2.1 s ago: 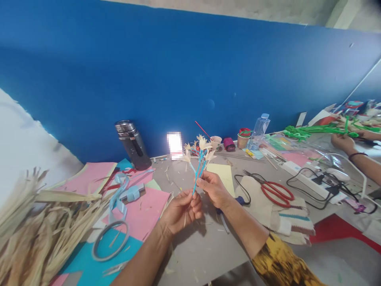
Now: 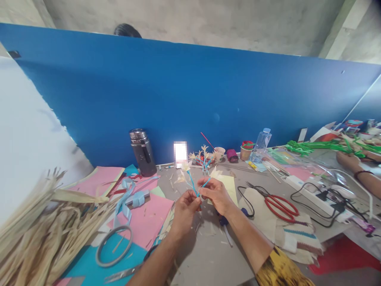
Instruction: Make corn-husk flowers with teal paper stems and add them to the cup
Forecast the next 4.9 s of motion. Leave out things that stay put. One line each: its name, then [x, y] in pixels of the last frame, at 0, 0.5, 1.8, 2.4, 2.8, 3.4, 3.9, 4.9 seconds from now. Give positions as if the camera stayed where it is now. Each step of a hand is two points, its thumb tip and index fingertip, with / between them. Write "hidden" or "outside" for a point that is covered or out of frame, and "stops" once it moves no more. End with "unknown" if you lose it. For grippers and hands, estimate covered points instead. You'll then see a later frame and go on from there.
corn-husk flower sprig with teal stems: [196, 183] [195, 184] [189, 182] [196, 183] [194, 180] [184, 177] [183, 182] [184, 183]
left hand: [203, 198]/[198, 200] [204, 200]/[198, 202] [194, 194]/[188, 196] [201, 200]/[195, 201] [200, 198]/[193, 199] [191, 192]/[185, 193] [187, 189]/[180, 190] [185, 186]/[184, 186]
right hand: [198, 191]/[199, 185] [198, 191]/[197, 185] [195, 191]/[193, 191] [203, 180]/[203, 188] [203, 181]/[200, 184] [190, 199]/[191, 204] [186, 202]/[190, 206] [185, 202]/[189, 207]

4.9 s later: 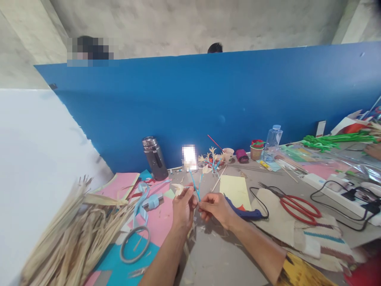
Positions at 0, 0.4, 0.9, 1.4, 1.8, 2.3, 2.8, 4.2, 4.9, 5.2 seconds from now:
corn-husk flower sprig with teal stems: [194, 184] [194, 184] [195, 184] [194, 182] [196, 179] [199, 176] [183, 176] [206, 149] [200, 138] [208, 143]
left hand: [195, 187]/[194, 188] [194, 187]/[191, 194] [195, 188]/[195, 187] [193, 185]/[192, 189] [202, 192]/[200, 194] [205, 195]/[205, 193] [191, 189]/[193, 190] [206, 155]/[206, 157] [209, 155]/[206, 158] [217, 161]/[214, 164]
right hand: [196, 203]/[201, 208] [196, 206]/[201, 210] [197, 203]/[202, 208] [197, 203]/[202, 208] [198, 199]/[201, 203] [203, 196]/[203, 199] [205, 194]/[209, 197] [203, 201]/[198, 204] [212, 184]/[211, 188] [214, 175]/[214, 168]

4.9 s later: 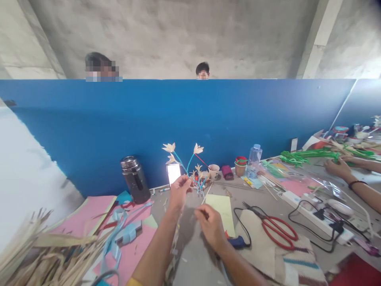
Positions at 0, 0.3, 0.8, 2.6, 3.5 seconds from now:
corn-husk flower sprig with teal stems: [184, 161] [192, 168] [149, 169] [183, 211] [201, 220]
left hand: [193, 180]/[191, 183] [200, 189]/[197, 192] [176, 189]/[172, 193] [189, 242]/[188, 245] [202, 247]/[199, 252]
right hand: [196, 212]/[195, 216] [198, 203]/[198, 193] [211, 255]/[214, 268] [232, 257]/[236, 275] [210, 224]/[212, 238]

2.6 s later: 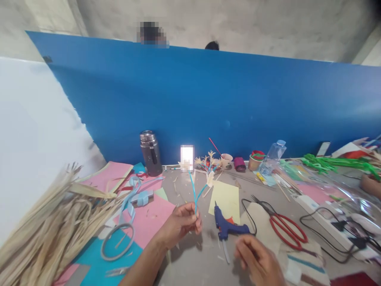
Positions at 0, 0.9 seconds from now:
corn-husk flower sprig with teal stems: [195, 189] [211, 201]
left hand: [199, 217]/[197, 219] [208, 224]/[205, 227]
right hand: [238, 240]/[238, 255] [222, 207]/[220, 219]

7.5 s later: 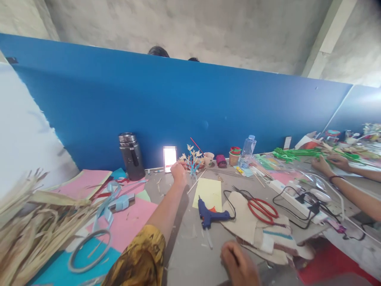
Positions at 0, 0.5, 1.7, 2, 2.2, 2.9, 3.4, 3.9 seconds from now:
left hand: [187, 158]/[186, 159] [179, 227]/[183, 226] unknown

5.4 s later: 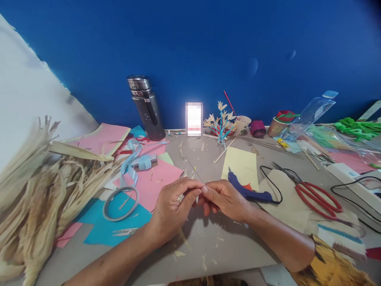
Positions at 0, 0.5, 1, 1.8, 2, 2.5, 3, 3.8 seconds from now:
left hand: [198, 190]/[205, 192] [196, 194]/[198, 200] [195, 185]/[191, 204] [202, 191]/[204, 193] [201, 191]/[203, 193] [201, 192]/[201, 190] [192, 181]/[196, 188] [187, 184]/[191, 195]
right hand: [201, 189]/[197, 208] [199, 194]/[199, 212] [209, 183]/[201, 191] [206, 193]/[206, 194] [206, 191]/[205, 194] [205, 191]/[200, 194] [209, 192]/[191, 180] [207, 198]/[190, 182]

